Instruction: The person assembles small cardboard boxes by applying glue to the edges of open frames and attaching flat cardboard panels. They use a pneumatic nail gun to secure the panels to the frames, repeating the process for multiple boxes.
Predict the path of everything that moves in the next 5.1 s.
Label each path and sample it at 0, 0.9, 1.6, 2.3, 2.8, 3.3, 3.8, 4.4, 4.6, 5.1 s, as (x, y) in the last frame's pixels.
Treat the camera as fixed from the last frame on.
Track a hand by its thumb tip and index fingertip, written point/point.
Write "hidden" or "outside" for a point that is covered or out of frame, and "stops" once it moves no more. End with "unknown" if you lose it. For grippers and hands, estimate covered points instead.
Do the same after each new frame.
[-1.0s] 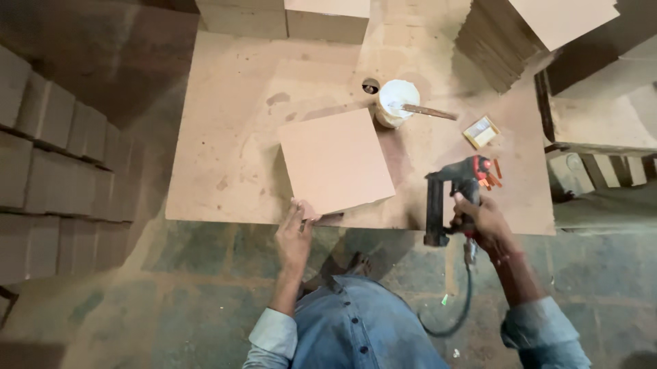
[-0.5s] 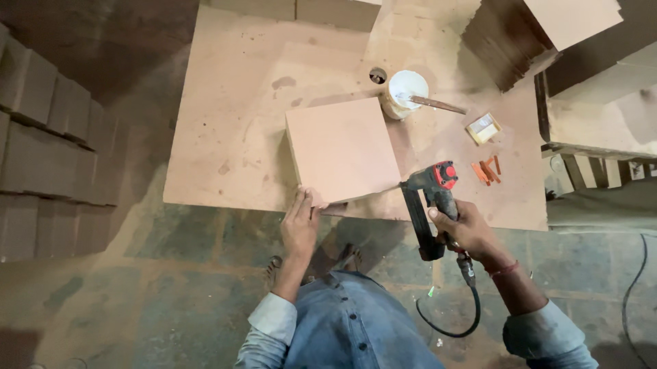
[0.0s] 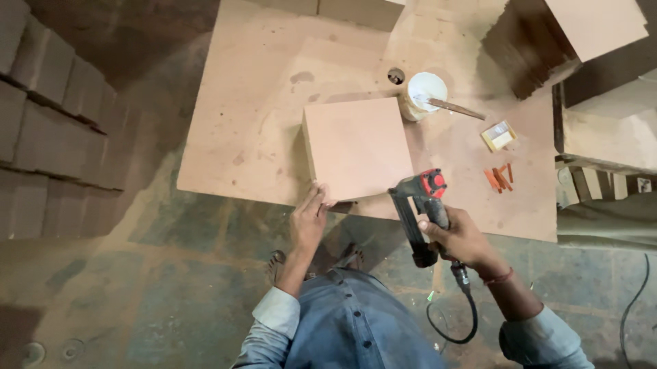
square cardboard box: (357, 149) (357, 148) (356, 148) (321, 131) (315, 138) (316, 136) (320, 135) (320, 138) stops
black and red pneumatic nail gun: (422, 208) (366, 216) (365, 216) (453, 228) (447, 163) (422, 147) (407, 163) (398, 168) (405, 167) (429, 201)
left hand: (326, 202)/(323, 187) (324, 208)/(325, 187) (316, 208)/(324, 187) (376, 148)/(379, 112) (378, 154)/(384, 137) (378, 153)/(387, 130) (353, 180)/(336, 149) (337, 193)/(320, 168) (336, 195)/(319, 170) (361, 215)/(351, 206)
right hand: (423, 224)/(422, 224) (364, 236)/(367, 233) (362, 235)/(363, 231) (448, 239)/(449, 242) (450, 179)/(450, 182) (422, 164)/(423, 162) (410, 182)/(409, 175) (400, 187)/(399, 179) (409, 185)/(406, 177) (434, 205)/(428, 207)

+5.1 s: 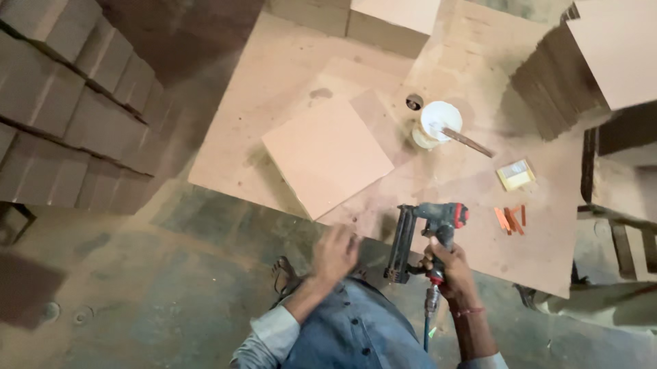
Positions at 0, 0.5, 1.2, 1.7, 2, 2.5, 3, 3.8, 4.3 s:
square cardboard box: (328, 157) (328, 154) (328, 153) (328, 152) (275, 125) (343, 149) stops
black and red pneumatic nail gun: (428, 234) (377, 211) (365, 213) (395, 213) (434, 236) (449, 234) (430, 193) (392, 203) (357, 211)
left hand: (356, 236)/(348, 226) (320, 217)/(308, 196) (327, 218)/(312, 195) (312, 210)/(298, 187) (245, 120)/(204, 103) (350, 155)/(346, 123) (368, 189)/(376, 173) (336, 198)/(341, 184) (319, 204)/(321, 187)
right hand: (432, 239)/(427, 240) (378, 227)/(384, 231) (364, 235)/(364, 223) (392, 232)/(393, 228) (430, 250)/(435, 258) (448, 249)/(448, 251) (423, 210)/(429, 210) (388, 224)/(388, 216) (356, 233)/(353, 219)

